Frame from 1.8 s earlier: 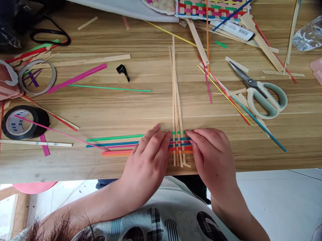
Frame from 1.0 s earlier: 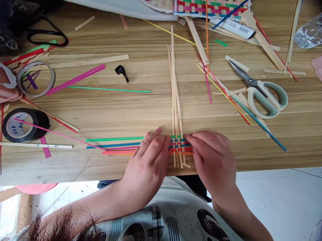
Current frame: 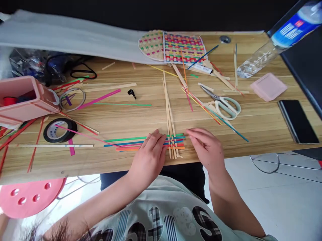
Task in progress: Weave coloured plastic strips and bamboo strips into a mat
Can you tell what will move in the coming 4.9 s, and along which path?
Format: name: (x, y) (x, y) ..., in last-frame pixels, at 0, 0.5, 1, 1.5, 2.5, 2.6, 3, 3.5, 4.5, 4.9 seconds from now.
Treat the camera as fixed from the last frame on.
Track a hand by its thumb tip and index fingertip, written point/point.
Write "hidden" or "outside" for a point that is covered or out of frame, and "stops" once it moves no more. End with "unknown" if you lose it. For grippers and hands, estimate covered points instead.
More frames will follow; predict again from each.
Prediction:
left hand: (165, 148)/(168, 137) (163, 145)/(169, 136) (165, 147)/(169, 141) (164, 148)/(169, 144) (161, 146)/(168, 142) (161, 147)/(167, 142) (162, 146)/(168, 142) (161, 147)/(168, 141) (160, 145)/(168, 137) (161, 145)/(169, 136)
right hand: (189, 138)/(183, 133) (180, 146)/(177, 146) (181, 145)/(178, 146) (180, 144)/(179, 147) (182, 141)/(178, 132) (182, 141)/(178, 131) (182, 141)/(178, 132) (182, 143)/(179, 133) (182, 143)/(178, 137) (185, 143)/(181, 131)

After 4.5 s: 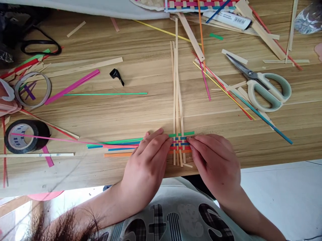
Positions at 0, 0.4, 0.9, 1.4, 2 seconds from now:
woven mat of bamboo and coloured strips: (178, 142) (178, 142) (179, 140) (183, 124) (187, 119)
left hand: (162, 151)/(173, 141) (163, 152)/(174, 141) (121, 175)/(137, 168) (142, 170)/(146, 151) (59, 152)/(63, 128)
right hand: (193, 147)/(188, 141) (197, 148)/(193, 133) (206, 167)/(202, 161) (181, 168)/(173, 161) (285, 121)/(260, 101)

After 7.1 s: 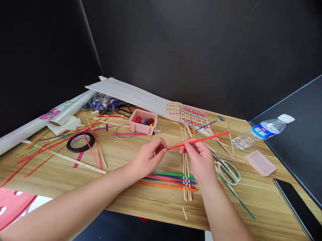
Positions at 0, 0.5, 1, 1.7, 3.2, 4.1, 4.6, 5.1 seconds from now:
red plastic strip: (197, 141) (183, 144) (182, 151) (171, 156) (168, 174) (207, 136) (203, 135) (210, 136)
orange-red plastic strip: (197, 141) (192, 145) (197, 143) (178, 152) (151, 179) (121, 144) (108, 128) (108, 128)
left hand: (166, 150)/(165, 152) (172, 158)/(167, 162) (169, 156)/(163, 160) (169, 157)/(167, 162) (165, 157)/(158, 163) unknown
right hand: (185, 143)/(183, 146) (169, 155)/(170, 157) (171, 160)/(174, 164) (168, 159)/(170, 162) (165, 169)/(170, 172) (207, 132)/(209, 136) (201, 133)/(204, 137) (209, 136)/(211, 139)

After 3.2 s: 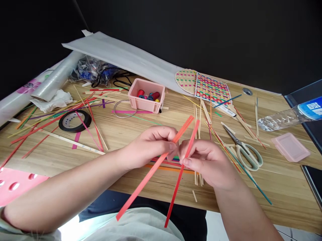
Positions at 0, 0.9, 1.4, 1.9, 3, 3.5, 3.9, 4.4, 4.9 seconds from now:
woven mat of bamboo and coloured strips: (195, 167) (195, 167) (195, 167) (195, 167) (174, 181) stops
red plastic strip: (183, 167) (241, 116) (232, 114) (248, 115) (201, 187) (197, 187) (196, 189) (192, 186) (186, 182)
orange-red plastic strip: (158, 163) (122, 122) (102, 100) stops
right hand: (178, 161)/(185, 165) (242, 110)/(244, 115) (229, 111)/(234, 116) (246, 115)/(250, 121) (208, 195)/(196, 181) (203, 194)/(191, 182) (199, 192)/(190, 186) (197, 189)/(186, 182) (192, 186)/(181, 175)

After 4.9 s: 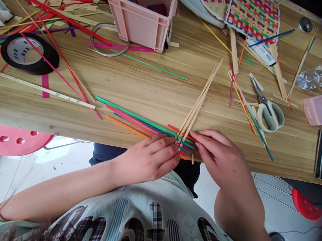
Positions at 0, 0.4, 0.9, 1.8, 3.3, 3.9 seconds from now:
woven mat of bamboo and coloured strips: (179, 139) (179, 139) (180, 141) (172, 141) hidden hidden
red plastic strip: (194, 139) (200, 143) (199, 141) (203, 138) hidden hidden
left hand: (173, 162)/(180, 155) (173, 160)/(179, 153) (173, 162)/(179, 154) (174, 131)/(178, 107) unknown
right hand: (200, 143)/(190, 133) (213, 152)/(210, 143) (205, 147)/(199, 140) (210, 147)/(205, 143) unknown

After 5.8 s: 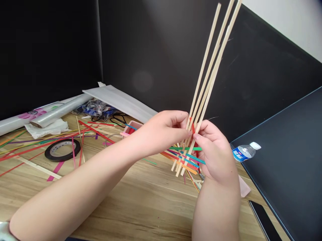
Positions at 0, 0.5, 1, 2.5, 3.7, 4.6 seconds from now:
woven mat of bamboo and coloured strips: (185, 155) (184, 158) (185, 150) (192, 137) (184, 124) (186, 126)
red plastic strip: (194, 132) (196, 132) (192, 135) (209, 135) (209, 143) (207, 146)
left hand: (192, 133)/(190, 137) (193, 131)/(185, 135) (190, 133)/(181, 137) (216, 161)/(189, 176) (191, 108)/(183, 112) (194, 120)/(187, 120)
right hand: (191, 133)/(191, 134) (192, 132)/(192, 133) (189, 131)/(193, 137) (210, 120)/(208, 124) (206, 129)/(206, 127) (193, 131)/(196, 139)

